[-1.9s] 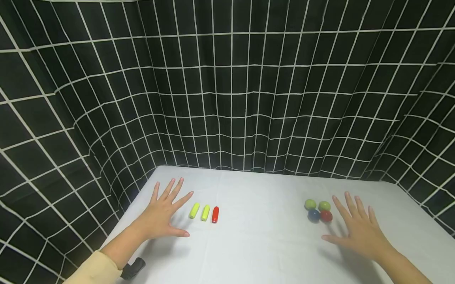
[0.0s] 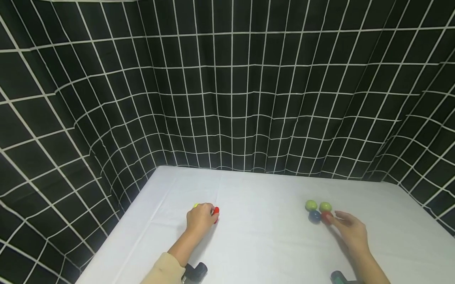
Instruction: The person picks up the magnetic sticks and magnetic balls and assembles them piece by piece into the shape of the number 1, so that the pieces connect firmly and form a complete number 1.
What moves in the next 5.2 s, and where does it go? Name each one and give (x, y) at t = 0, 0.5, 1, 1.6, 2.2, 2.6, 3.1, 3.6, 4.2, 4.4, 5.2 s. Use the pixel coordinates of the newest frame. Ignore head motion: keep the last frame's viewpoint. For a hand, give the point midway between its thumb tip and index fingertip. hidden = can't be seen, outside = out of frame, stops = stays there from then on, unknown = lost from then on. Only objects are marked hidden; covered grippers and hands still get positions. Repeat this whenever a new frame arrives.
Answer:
red magnetic stick: (216, 214) (216, 212) (218, 213) (227, 215) (237, 221) (243, 223) (251, 225) (253, 228) stops
left hand: (220, 213) (220, 216) (221, 216) (231, 217) (242, 222) (249, 224) (256, 226) (258, 229) stops

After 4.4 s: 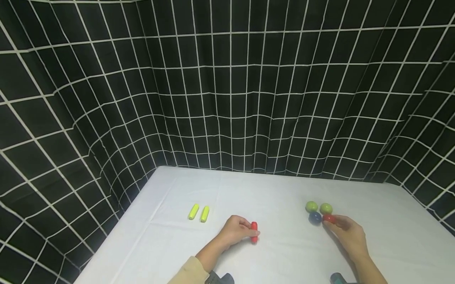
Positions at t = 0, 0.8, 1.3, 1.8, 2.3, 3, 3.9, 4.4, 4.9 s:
red magnetic ball: (328, 219) (328, 222) (326, 224) (321, 228) (301, 228) (280, 223) (259, 216) stops
right hand: (335, 219) (335, 221) (333, 225) (327, 227) (307, 227) (285, 221) (265, 216) stops

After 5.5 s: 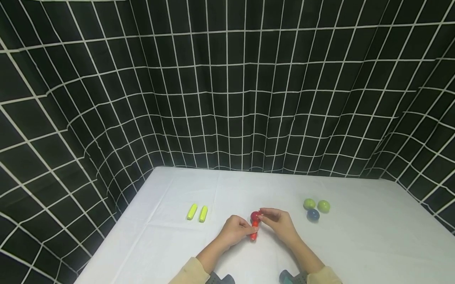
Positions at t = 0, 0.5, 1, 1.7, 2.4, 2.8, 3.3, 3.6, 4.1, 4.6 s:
right hand: (263, 213) (267, 214) (279, 221) (293, 229) (301, 235) (312, 240) (322, 238) (324, 230) (321, 217) (318, 213)

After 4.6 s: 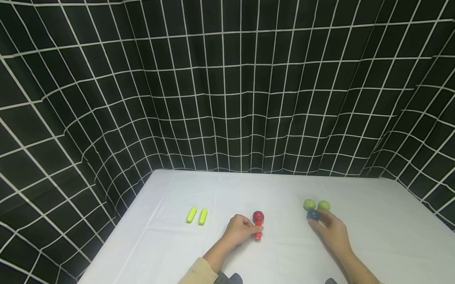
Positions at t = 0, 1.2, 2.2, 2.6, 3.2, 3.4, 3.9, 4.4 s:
blue magnetic ball: (313, 215) (300, 225) (274, 236) (264, 242) (256, 243) stops
left hand: (262, 232) (262, 232) (262, 231) (263, 231) (262, 231) (262, 231) (262, 228) (239, 232)
right hand: (318, 213) (306, 225) (279, 237) (269, 244) (263, 244) stops

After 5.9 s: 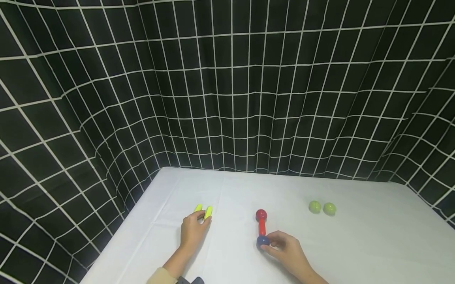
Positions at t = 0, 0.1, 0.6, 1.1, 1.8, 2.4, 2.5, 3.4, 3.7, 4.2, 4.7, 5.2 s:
red magnetic stick: (262, 228) (262, 228) (262, 228) (263, 228) (262, 227) (262, 223) (262, 222) (261, 217) stops
red magnetic ball: (261, 215) (261, 215) (261, 215) (261, 215) (261, 214) (261, 211) (261, 210) (261, 206) stops
blue magnetic ball: (262, 242) (262, 242) (262, 242) (262, 242) (263, 241) (263, 236) (262, 235) (261, 229) stops
yellow-green magnetic stick: (208, 213) (208, 213) (210, 214) (215, 217) (231, 227) (246, 241) (248, 242) (257, 244) (259, 244) (263, 246) stops
left hand: (213, 216) (213, 215) (214, 217) (220, 218) (235, 229) (251, 243) (254, 244) (262, 246) (264, 246) (268, 248) stops
right hand: (268, 244) (268, 243) (267, 244) (268, 243) (268, 242) (268, 237) (268, 236) (266, 231) (267, 231) (267, 231) (268, 230) (290, 226)

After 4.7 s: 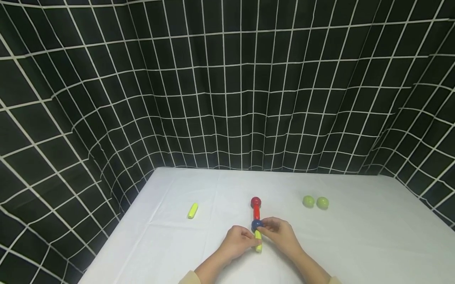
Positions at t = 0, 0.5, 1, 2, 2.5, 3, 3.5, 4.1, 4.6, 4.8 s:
green magnetic ball: (323, 203) (323, 203) (323, 203) (323, 203) (321, 202) (317, 198) (315, 196) (314, 199) (311, 207) (309, 212)
green magnetic ball: (309, 201) (309, 201) (309, 201) (309, 201) (309, 201) (309, 201) (298, 196) (292, 193) stops
right hand: (263, 226) (284, 221) (311, 215) (333, 208) (332, 202) (325, 198) (323, 196) (322, 200) (319, 207) (316, 210)

